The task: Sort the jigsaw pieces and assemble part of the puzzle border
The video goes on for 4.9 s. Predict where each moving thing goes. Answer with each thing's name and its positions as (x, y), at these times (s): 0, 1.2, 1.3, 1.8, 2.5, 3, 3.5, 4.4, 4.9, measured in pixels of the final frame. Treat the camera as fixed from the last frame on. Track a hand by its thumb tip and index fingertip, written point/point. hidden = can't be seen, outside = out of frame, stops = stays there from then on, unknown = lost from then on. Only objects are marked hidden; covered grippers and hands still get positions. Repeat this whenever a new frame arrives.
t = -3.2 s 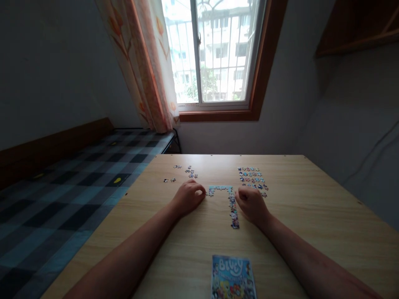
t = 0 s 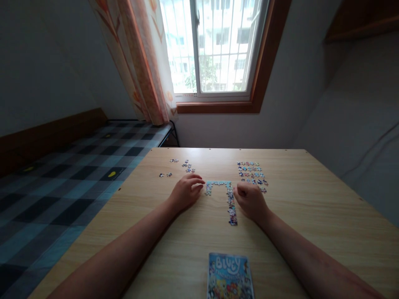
left hand: (202, 186)/(206, 186) (206, 196)/(205, 194) (207, 196)/(205, 195) (208, 195)/(206, 195) (203, 192)/(205, 192) (204, 191)/(207, 192) (205, 194)/(206, 194) stops
right hand: (238, 191)/(246, 198) (236, 192)/(245, 200) (235, 191)/(242, 199) (219, 200)/(212, 188) (216, 186)/(210, 181) (212, 193)/(205, 190) (211, 192)/(206, 191) stops

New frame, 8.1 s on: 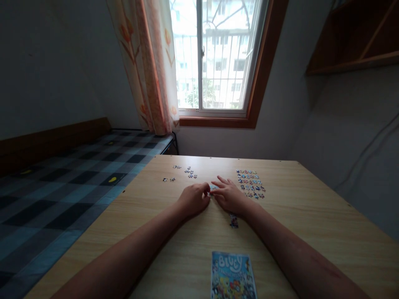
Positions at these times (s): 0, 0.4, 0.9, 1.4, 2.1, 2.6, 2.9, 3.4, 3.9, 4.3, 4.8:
light blue jigsaw edge piece: (209, 195) (209, 195) (207, 191) (204, 188) (206, 186) (211, 190) (211, 191) (212, 190) (215, 191) (211, 193) (210, 195)
left hand: (206, 196)/(208, 194) (206, 196)/(208, 195) (207, 195)/(208, 196) (203, 189)/(202, 190) (204, 188)/(205, 189) (208, 191)/(208, 193) (210, 192)/(210, 193) (210, 194)/(213, 193) (212, 194)/(216, 188) (208, 194)/(211, 192) (206, 196)/(209, 195)
right hand: (217, 196)/(208, 195) (213, 196)/(209, 195) (212, 194)/(209, 195) (213, 194)/(208, 195) (226, 181)/(221, 179) (215, 191)/(211, 192) (214, 192)/(211, 191) (215, 192)/(212, 193) (219, 189)/(217, 195) (219, 187)/(215, 189) (215, 194)/(210, 194)

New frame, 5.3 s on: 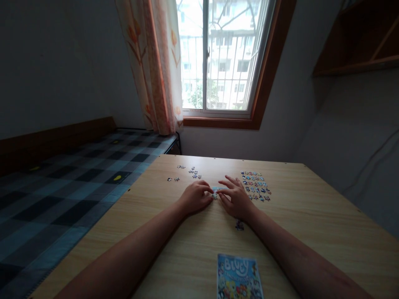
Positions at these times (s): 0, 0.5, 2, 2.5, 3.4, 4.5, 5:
right hand: (220, 196)/(215, 195) (221, 197)/(214, 198) (238, 182)/(229, 180) (238, 181)/(230, 180) (236, 184)/(231, 186) (243, 183)/(234, 177) (232, 187)/(229, 187)

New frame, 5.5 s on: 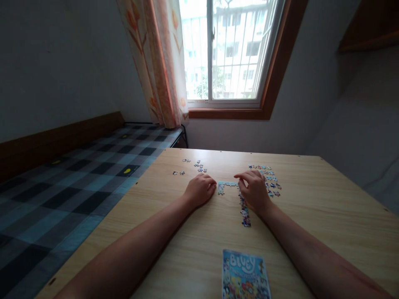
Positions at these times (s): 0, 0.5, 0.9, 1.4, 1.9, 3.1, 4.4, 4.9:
multicoloured jigsaw edge piece: (182, 173) (182, 173) (189, 179) (200, 189) (212, 201) (215, 202) (221, 193) (222, 195)
left hand: (215, 185)/(216, 187) (214, 185)/(210, 191) (187, 173)/(188, 172) (195, 185)/(195, 186) (211, 198)/(209, 199) (210, 202)/(211, 202) (218, 194)/(221, 192) (219, 194)/(221, 197)
right hand: (241, 180)/(235, 179) (248, 184)/(244, 187) (249, 181)/(244, 185) (249, 181)/(244, 184) (249, 182)/(243, 186) (249, 183)/(243, 186) (240, 183)/(235, 189) (240, 183)/(235, 189)

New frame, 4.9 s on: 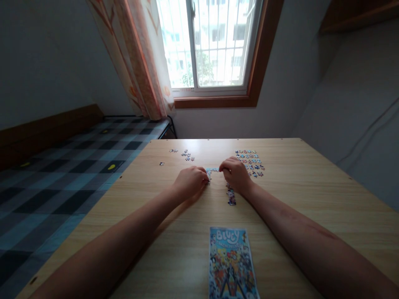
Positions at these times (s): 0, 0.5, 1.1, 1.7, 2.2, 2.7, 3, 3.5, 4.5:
left hand: (205, 180)/(208, 184) (207, 184)/(207, 185) (207, 184)/(207, 184) (206, 184)/(208, 184) (207, 183)/(206, 185) (202, 178)/(205, 177) (204, 181)/(208, 169) (204, 179)/(208, 171) (196, 177)/(193, 182)
right hand: (225, 169)/(221, 174) (225, 168)/(221, 174) (219, 176)/(210, 179) (217, 178)/(208, 181) (218, 178)/(208, 181) (226, 169)/(215, 168) (232, 163)/(223, 164) (233, 163)/(224, 163) (235, 171)/(229, 174)

